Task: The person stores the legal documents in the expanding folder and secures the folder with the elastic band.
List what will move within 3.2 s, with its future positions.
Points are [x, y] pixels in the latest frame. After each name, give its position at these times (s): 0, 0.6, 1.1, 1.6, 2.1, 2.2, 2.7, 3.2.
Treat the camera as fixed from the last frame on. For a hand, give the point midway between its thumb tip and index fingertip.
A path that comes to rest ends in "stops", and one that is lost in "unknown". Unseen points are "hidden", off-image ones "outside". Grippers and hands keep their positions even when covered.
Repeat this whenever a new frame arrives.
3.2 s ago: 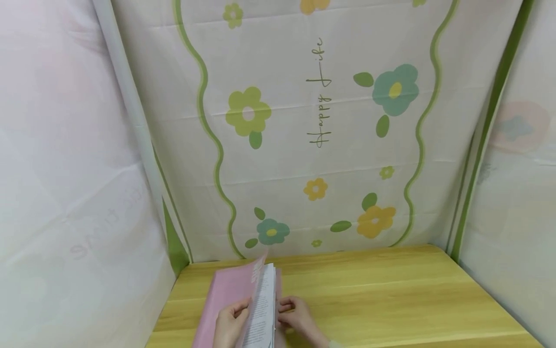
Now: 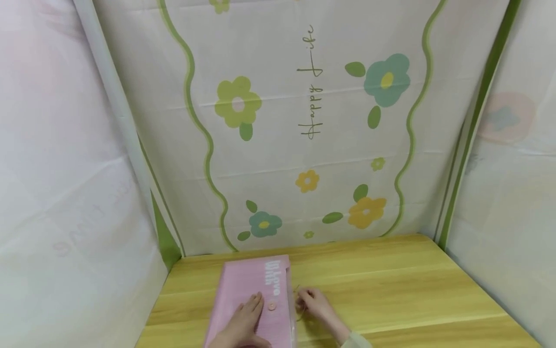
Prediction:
pink expanding folder: [253, 304] [268, 305] [270, 305] [270, 304] [270, 304] [270, 304] [269, 304] hidden
left hand: [266, 327] [283, 327] [279, 325] stops
right hand: [300, 297] [299, 303] [297, 309] [294, 309] [288, 309] stops

